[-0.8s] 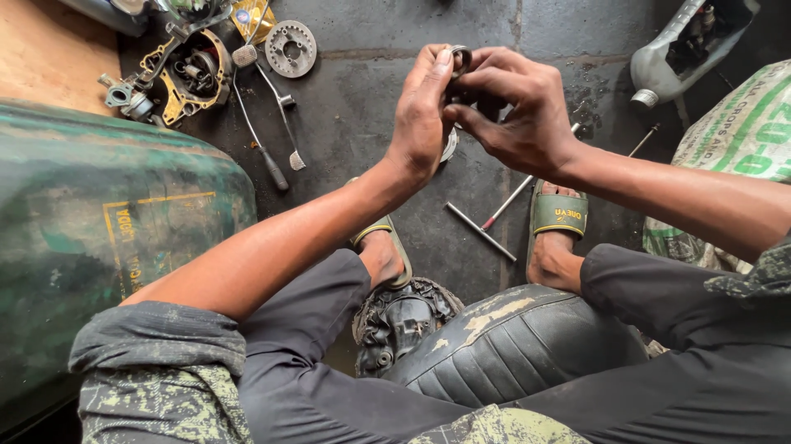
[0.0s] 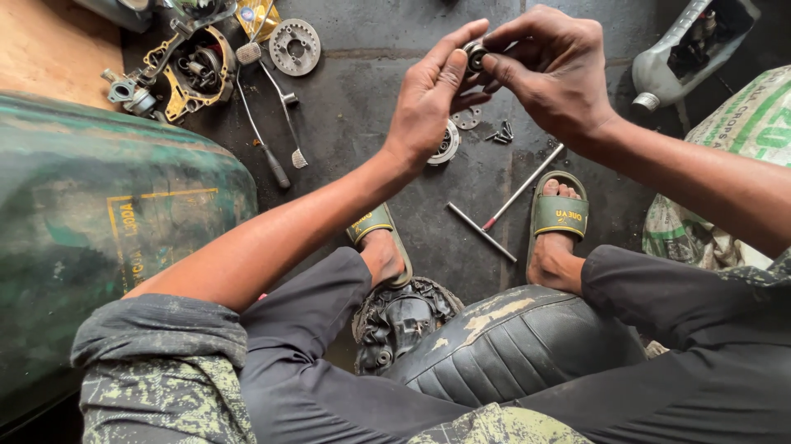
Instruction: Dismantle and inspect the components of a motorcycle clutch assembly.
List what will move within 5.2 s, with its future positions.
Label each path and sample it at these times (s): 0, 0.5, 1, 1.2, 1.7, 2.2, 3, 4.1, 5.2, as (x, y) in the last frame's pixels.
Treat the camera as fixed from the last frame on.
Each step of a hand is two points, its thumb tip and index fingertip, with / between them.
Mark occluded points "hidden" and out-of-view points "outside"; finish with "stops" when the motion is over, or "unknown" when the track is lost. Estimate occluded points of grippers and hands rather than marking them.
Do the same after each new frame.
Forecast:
small metal ball bearing: (477, 58) (477, 65) (488, 58) (489, 67) (489, 69) (485, 71) (490, 68) (487, 67) (483, 75)
left hand: (462, 52)/(484, 24) (464, 62)/(487, 33) (481, 64)/(490, 45) (482, 70)/(488, 60) (480, 73)/(484, 62) (477, 78)/(483, 65) (482, 79)/(489, 61) (483, 84)/(489, 55) (482, 78)/(479, 72)
right hand: (489, 61)/(490, 49) (481, 63)/(486, 46) (499, 60)/(501, 44) (497, 77)/(496, 57) (493, 84)/(491, 65) (492, 84)/(490, 66) (491, 86)/(497, 75) (490, 83)/(495, 66) (490, 83)/(491, 74)

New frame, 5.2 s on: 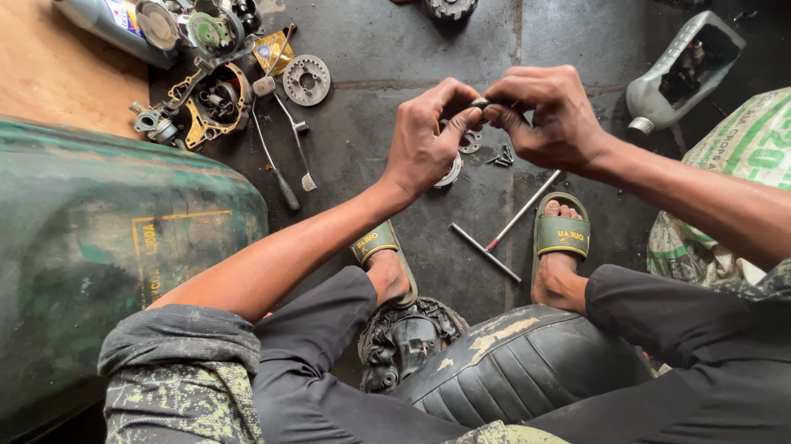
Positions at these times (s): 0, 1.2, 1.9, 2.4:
small metal ball bearing: (480, 106) (491, 101) (488, 90) (490, 72)
left hand: (478, 109)/(476, 104) (496, 120)/(497, 76) (497, 110)/(478, 72) (498, 87)/(479, 50)
right hand: (487, 114)/(488, 106) (493, 102)/(484, 97) (491, 89)/(482, 81) (490, 76)/(484, 73)

